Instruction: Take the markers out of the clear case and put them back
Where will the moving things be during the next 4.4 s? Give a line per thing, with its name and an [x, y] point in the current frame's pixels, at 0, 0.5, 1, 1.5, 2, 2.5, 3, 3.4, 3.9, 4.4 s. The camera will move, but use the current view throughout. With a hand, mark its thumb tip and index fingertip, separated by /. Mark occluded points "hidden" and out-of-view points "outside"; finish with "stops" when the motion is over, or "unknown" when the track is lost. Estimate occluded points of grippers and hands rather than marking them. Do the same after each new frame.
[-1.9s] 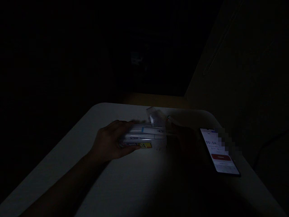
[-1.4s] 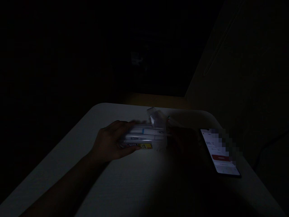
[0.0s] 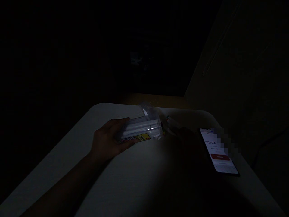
white marker with purple tip: hidden hidden hidden [146, 140] [155, 136] [159, 131] [162, 126] [162, 127] [164, 128] [172, 128]
left hand: [135, 140]/[129, 119] [135, 140]/[131, 120] [134, 145]/[134, 123] [135, 146]/[135, 122] [135, 144]/[133, 120] [135, 141]/[132, 120] [135, 140]/[131, 120] [135, 141]/[131, 120] [135, 141]/[131, 120] [135, 138]/[128, 119]
right hand: [172, 136]/[172, 129] [173, 134]/[173, 126] [161, 143]/[160, 132] [161, 142]/[161, 132] [174, 135]/[174, 121] unknown

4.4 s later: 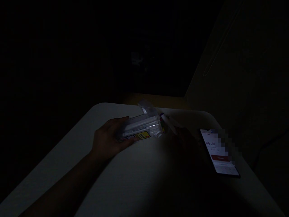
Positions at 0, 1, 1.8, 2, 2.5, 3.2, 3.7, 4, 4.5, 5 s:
white marker with yellow tip: hidden hidden hidden [146, 136] [153, 136] [155, 135] [172, 129] [173, 145] [173, 146] hidden
right hand: [170, 137]/[172, 127] [171, 138]/[170, 129] [165, 142]/[161, 137] [165, 144]/[164, 137] [177, 135]/[174, 134] [173, 142]/[167, 128] [177, 135]/[174, 127] [173, 140]/[167, 128] [176, 138]/[172, 130] [172, 144]/[164, 136]

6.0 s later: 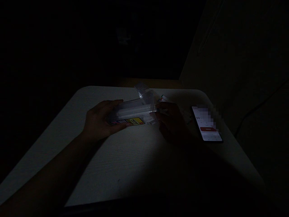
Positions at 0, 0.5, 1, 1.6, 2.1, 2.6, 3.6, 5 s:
clear plastic marker case: [133, 113] [132, 112] [132, 112] [131, 109] [130, 108] [130, 106] [129, 106] [131, 109]
white marker with green tip: [136, 111] [136, 111] [140, 111] [145, 108] [155, 106] [166, 107] [175, 106] [178, 103]
left hand: [130, 124]/[122, 101] [129, 123]/[122, 101] [129, 122]/[123, 101] [129, 119]/[119, 99] [129, 119]/[119, 99] [129, 116]/[116, 97] [129, 116]/[116, 98] [130, 119]/[120, 99]
right hand: [162, 123]/[152, 115] [157, 123]/[153, 115] [159, 118]/[157, 111] [166, 117]/[157, 107] [166, 115]/[159, 104] [168, 114]/[168, 106] [161, 120]/[161, 111] [164, 118]/[165, 109]

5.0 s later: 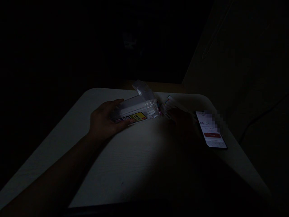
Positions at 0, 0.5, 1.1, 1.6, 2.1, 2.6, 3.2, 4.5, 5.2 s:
white marker with light blue tip: hidden hidden [140, 114] [141, 114] [149, 108] [155, 108] [159, 111] [173, 116] hidden
right hand: [166, 120]/[167, 112] [163, 126]/[157, 113] [158, 128]/[155, 118] [158, 126]/[159, 118] [171, 116]/[168, 112] [172, 117]/[166, 112] [165, 119]/[163, 111] [169, 122]/[165, 114] [164, 130]/[153, 117]

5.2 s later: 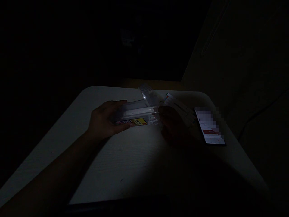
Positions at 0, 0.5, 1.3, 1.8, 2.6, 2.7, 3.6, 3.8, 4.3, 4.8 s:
clear plastic marker case: [136, 114] [136, 114] [133, 110] [134, 111] [130, 103] [130, 103] [132, 107] [134, 110] [136, 114] [136, 114]
white marker with black tip: [139, 112] [140, 111] [155, 107] [157, 108] [164, 119] [164, 121] hidden hidden hidden hidden
left hand: [132, 124]/[127, 102] [132, 124]/[127, 102] [131, 120]/[124, 100] [132, 121]/[124, 100] [129, 113]/[116, 97] [129, 113]/[116, 97] [131, 117]/[120, 98] [132, 120]/[123, 100] [133, 124]/[127, 102] [133, 124]/[127, 102]
right hand: [164, 128]/[153, 115] [164, 124]/[156, 114] [169, 117]/[164, 110] [165, 117]/[166, 111] [165, 123]/[163, 116] [164, 124]/[162, 116] [165, 120]/[163, 108] [165, 121]/[163, 102] [162, 127]/[155, 112] [159, 125]/[156, 117]

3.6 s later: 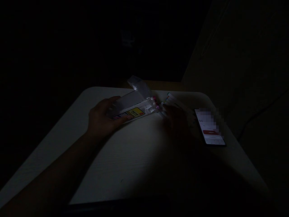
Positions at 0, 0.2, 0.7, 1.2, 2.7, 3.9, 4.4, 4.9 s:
clear plastic marker case: [131, 106] [133, 109] [135, 113] [135, 113] [132, 109] [130, 105] [130, 105] [132, 109]
white marker with pink tip: hidden hidden [138, 114] [139, 114] [149, 107] [164, 123] [165, 122] hidden
left hand: [130, 116]/[120, 98] [131, 119]/[123, 99] [132, 123]/[126, 101] [132, 123]/[127, 101] [131, 119]/[121, 99] [129, 114]/[118, 97] [129, 115]/[118, 97] [131, 119]/[122, 99]
right hand: [164, 120]/[162, 107] [164, 120]/[162, 102] [160, 126]/[154, 111] [157, 124]/[154, 116] [163, 118]/[157, 108] [160, 124]/[164, 109] [160, 125]/[164, 111] [158, 124]/[156, 107]

